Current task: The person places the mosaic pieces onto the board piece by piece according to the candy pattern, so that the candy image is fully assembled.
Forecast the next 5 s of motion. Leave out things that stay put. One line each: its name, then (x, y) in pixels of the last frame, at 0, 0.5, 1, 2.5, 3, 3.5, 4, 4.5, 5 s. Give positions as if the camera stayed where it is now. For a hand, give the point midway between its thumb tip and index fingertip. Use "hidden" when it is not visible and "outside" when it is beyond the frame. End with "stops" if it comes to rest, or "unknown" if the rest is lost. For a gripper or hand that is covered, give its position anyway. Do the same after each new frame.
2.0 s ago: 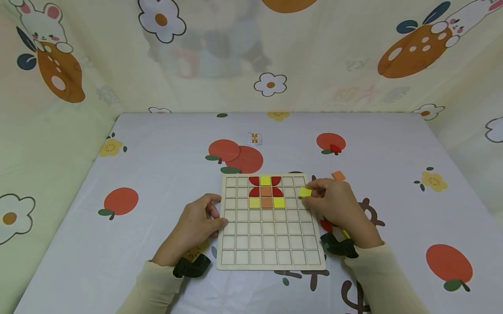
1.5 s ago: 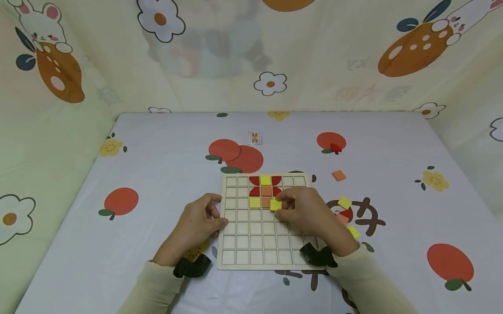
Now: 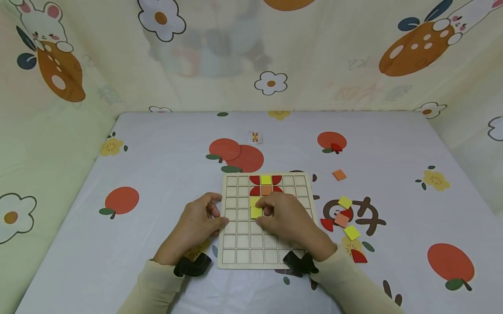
orange square tile: (342, 221) (342, 221) (342, 221) (341, 220) (331, 213) (328, 210) (322, 206) (305, 207) (283, 211)
right hand: (265, 213) (264, 213) (264, 213) (343, 220) (334, 212) (332, 212) (327, 208) (311, 206) (289, 210)

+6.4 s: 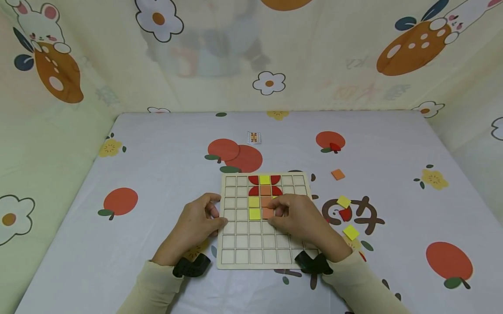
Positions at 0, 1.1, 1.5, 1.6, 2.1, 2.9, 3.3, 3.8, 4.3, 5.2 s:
yellow square tile: (343, 201) (343, 201) (343, 201) (343, 201) (343, 201) (322, 198) (321, 197) (309, 199) (284, 211) (280, 212)
right hand: (277, 213) (279, 210) (327, 191) (336, 191) (345, 201) (328, 193) (325, 197) (315, 199) (291, 211) (288, 213)

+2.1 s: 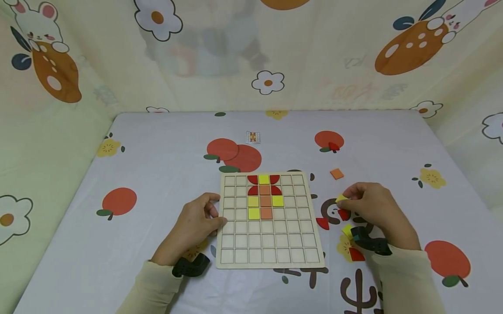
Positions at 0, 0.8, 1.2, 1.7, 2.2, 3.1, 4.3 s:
yellow square tile: (342, 200) (321, 197) (320, 196) (308, 198) (283, 210) (279, 212) (279, 213)
right hand: (344, 201) (327, 193) (324, 196) (314, 198) (290, 211) (287, 212) (286, 213)

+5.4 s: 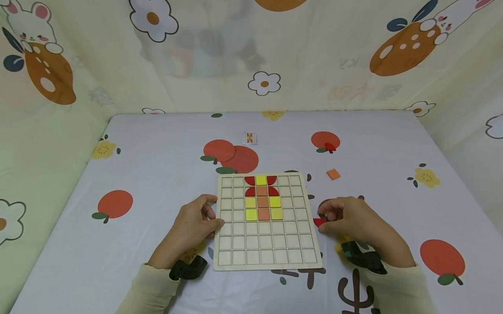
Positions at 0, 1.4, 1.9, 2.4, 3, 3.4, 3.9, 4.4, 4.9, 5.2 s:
red quarter-circle tile: (320, 222) (307, 212) (308, 212) (307, 212) (270, 223) (257, 225) (253, 224) stops
right hand: (323, 219) (312, 213) (312, 213) (311, 214) (278, 225) (266, 227) (262, 226) (262, 226) (261, 226) (275, 209)

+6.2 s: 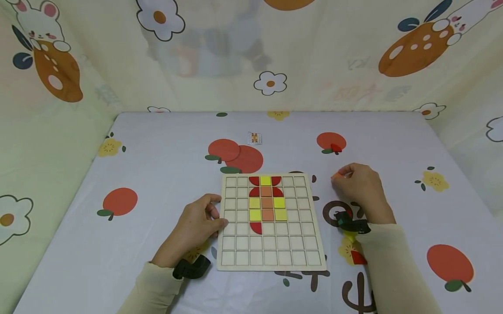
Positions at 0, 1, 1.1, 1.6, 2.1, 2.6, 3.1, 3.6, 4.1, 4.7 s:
orange square tile: (338, 176) (332, 182) (331, 183) (298, 200) (271, 225) (269, 228) stops
right hand: (342, 177) (337, 183) (336, 184) (304, 201) (279, 226) (277, 228) (277, 229) (277, 230) (276, 231) (329, 206)

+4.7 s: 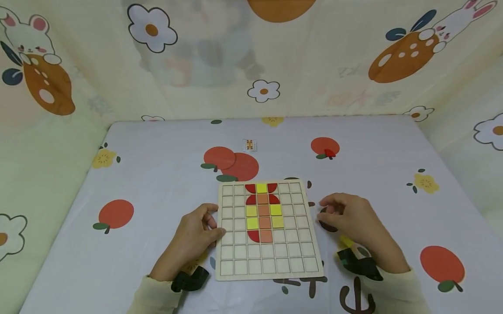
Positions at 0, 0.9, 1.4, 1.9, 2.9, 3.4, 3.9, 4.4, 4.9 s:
red quarter-circle tile: (342, 221) (342, 222) (341, 222) (323, 218) (317, 218) (289, 229) (280, 233) stops
right hand: (324, 210) (345, 222) (345, 220) (327, 215) (321, 215) (298, 224) (291, 230) stops

